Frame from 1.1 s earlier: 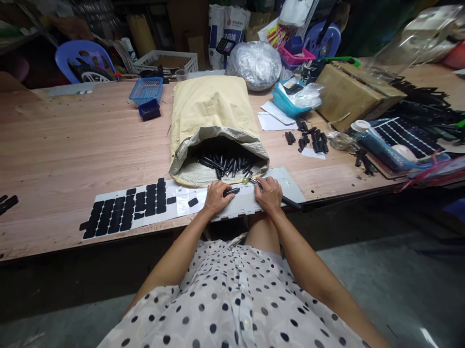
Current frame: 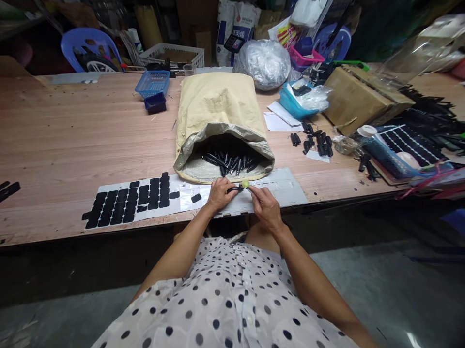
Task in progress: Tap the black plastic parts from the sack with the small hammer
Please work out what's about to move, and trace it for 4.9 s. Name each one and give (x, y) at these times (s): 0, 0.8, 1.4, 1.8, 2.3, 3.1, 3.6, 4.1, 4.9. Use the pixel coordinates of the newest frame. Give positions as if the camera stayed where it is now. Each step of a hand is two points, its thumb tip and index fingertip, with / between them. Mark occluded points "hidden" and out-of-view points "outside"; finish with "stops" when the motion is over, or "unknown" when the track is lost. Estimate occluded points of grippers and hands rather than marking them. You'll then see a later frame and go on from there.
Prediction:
small hammer with yellow head and black handle: (262, 197) (275, 192) (275, 193) (275, 192) (274, 192) (273, 190) (274, 191) (274, 192) (261, 199)
black plastic part: (235, 189) (236, 190) (236, 188) (236, 188) (247, 230) hidden hidden hidden hidden
black plastic part: hidden hidden hidden hidden hidden (219, 169) (229, 187) (236, 191) (237, 190)
left hand: (236, 191)/(237, 188) (235, 192)/(238, 189) (233, 187)/(234, 193) (232, 187)/(232, 194) (244, 232)/(246, 230) (224, 172)/(219, 176) (224, 192)/(224, 190) (232, 193)/(232, 191) (234, 192)/(235, 189)
right hand: (253, 194)/(246, 186) (261, 181)/(256, 176) (261, 184)/(257, 178) (260, 184)/(258, 178) (260, 183)/(257, 178) (259, 182)/(256, 177) (259, 182)/(256, 177) (260, 182)/(257, 177) (252, 194)/(244, 186)

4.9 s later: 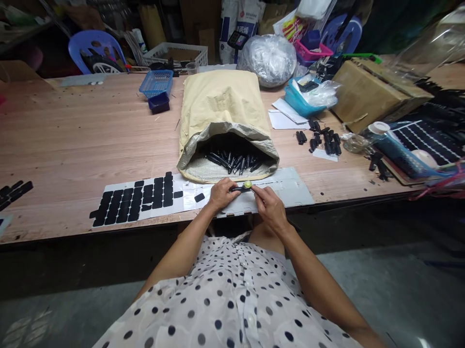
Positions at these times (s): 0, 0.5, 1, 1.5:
small hammer with yellow head and black handle: (264, 198) (265, 193) (279, 190) (278, 189)
right hand: (255, 193)/(247, 185) (255, 188)/(248, 180) (262, 182)/(257, 177) (261, 182)/(258, 178)

